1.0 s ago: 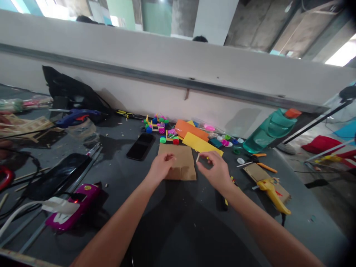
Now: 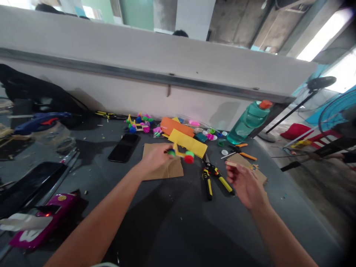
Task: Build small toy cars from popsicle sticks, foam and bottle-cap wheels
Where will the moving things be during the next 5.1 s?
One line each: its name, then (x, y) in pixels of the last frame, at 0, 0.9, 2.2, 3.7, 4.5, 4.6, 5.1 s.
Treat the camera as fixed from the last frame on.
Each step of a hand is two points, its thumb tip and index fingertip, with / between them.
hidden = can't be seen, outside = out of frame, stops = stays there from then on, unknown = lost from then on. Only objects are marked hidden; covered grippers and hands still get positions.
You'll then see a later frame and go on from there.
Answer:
toy car with green and red bottle-cap wheels: (180, 154) (193, 179) (188, 169) stops
short wooden stick piece: (231, 164) (209, 172) (195, 180) (197, 168) (191, 167) (190, 167) (195, 162)
left hand: (171, 155)/(174, 149) (183, 180)/(187, 170) (195, 181)/(197, 180) (182, 177)/(186, 164) (182, 176)/(184, 165) (182, 176)/(184, 166) (182, 173)/(182, 162)
right hand: (236, 166)/(229, 163) (214, 171)/(208, 173) (199, 179)/(196, 186) (200, 167)/(202, 170) (195, 166)/(192, 165) (194, 166)/(191, 166) (199, 160)/(198, 159)

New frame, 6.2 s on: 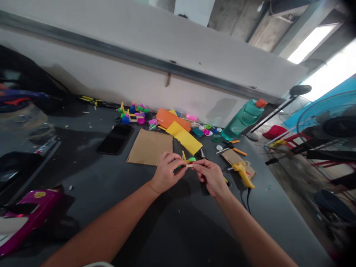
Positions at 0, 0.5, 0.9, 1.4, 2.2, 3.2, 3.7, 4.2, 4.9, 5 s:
short wooden stick piece: (190, 165) (191, 167) (191, 166) (192, 164) (178, 150) (176, 156) stops
yellow hot glue gun: (242, 172) (242, 172) (242, 172) (242, 172) (243, 168) (211, 169) stops
left hand: (185, 167)/(187, 165) (186, 169)/(187, 168) (186, 170)/(187, 167) (191, 165)/(191, 165) (177, 152)/(175, 156) (173, 157)/(172, 162) stops
right hand: (195, 165)/(194, 165) (197, 165)/(195, 164) (193, 168)/(192, 164) (198, 170)/(195, 167) (238, 172)/(249, 169) (209, 170)/(200, 176) (207, 172)/(200, 180) (208, 172)/(202, 182) (206, 171)/(202, 185) (206, 171)/(202, 185)

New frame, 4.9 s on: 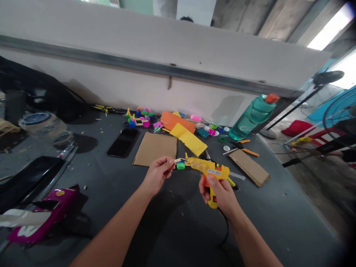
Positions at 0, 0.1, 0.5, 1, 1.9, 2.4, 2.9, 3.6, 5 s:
short wooden stick piece: (177, 160) (177, 160) (177, 160) (176, 159) (177, 160) (178, 160) (179, 161) (157, 148) (174, 160)
yellow hot glue gun: (211, 174) (211, 174) (210, 174) (210, 174) (211, 170) (211, 173) (211, 173) (259, 155) (251, 177)
left hand: (175, 161)/(173, 165) (175, 161)/(173, 165) (174, 160)/(172, 165) (174, 160)/(172, 164) (174, 160)/(173, 165) (175, 161)/(173, 166) (176, 161)/(174, 167) (157, 153)/(157, 153) (175, 163)/(177, 166)
right hand: (206, 174)/(203, 188) (206, 174)/(203, 189) (206, 175)/(204, 191) (205, 175)/(203, 191) (214, 169)/(207, 180) (209, 173)/(203, 184) (208, 173)/(202, 185) (261, 159)/(247, 159) (174, 165)/(174, 160)

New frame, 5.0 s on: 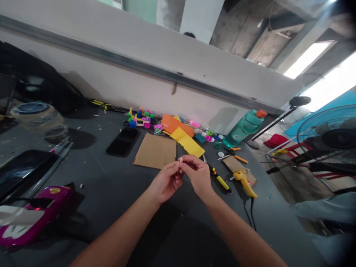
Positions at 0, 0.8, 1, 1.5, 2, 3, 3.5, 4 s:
short wooden stick piece: (180, 161) (198, 160) (196, 160) (198, 161) (194, 164) (193, 166) hidden hidden
left hand: (181, 164)/(182, 167) (182, 171)/(185, 162) (181, 171)/(185, 162) (183, 170)/(185, 162) (182, 170)/(185, 163) (181, 170)/(183, 163) (190, 171)/(187, 162) (191, 168)/(186, 167)
right hand: (180, 166)/(180, 161) (199, 161)/(199, 160) (198, 160)/(196, 159) (201, 161)/(199, 161) (198, 164)/(195, 163) (198, 166)/(194, 166) stops

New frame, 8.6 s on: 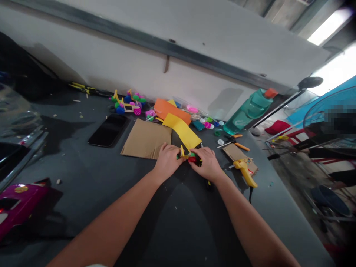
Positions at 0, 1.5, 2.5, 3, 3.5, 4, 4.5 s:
toy car with green and red bottle-cap wheels: (185, 157) (144, 129) stops
yellow foam sheet: (182, 131) (182, 131) (177, 129) (179, 155) (175, 167) (180, 168) (184, 165)
left hand: (185, 158)/(183, 154) (137, 144)/(132, 131) (147, 146)/(153, 138) (167, 158)/(169, 152) (173, 165)/(171, 151) (175, 168)/(176, 162) (177, 170)/(176, 155)
right hand: (192, 162)/(190, 151) (153, 134)/(150, 127) (188, 131)/(186, 135) (187, 152)/(184, 148) (180, 168)/(180, 164) (188, 169)/(187, 159) (192, 167)/(189, 162)

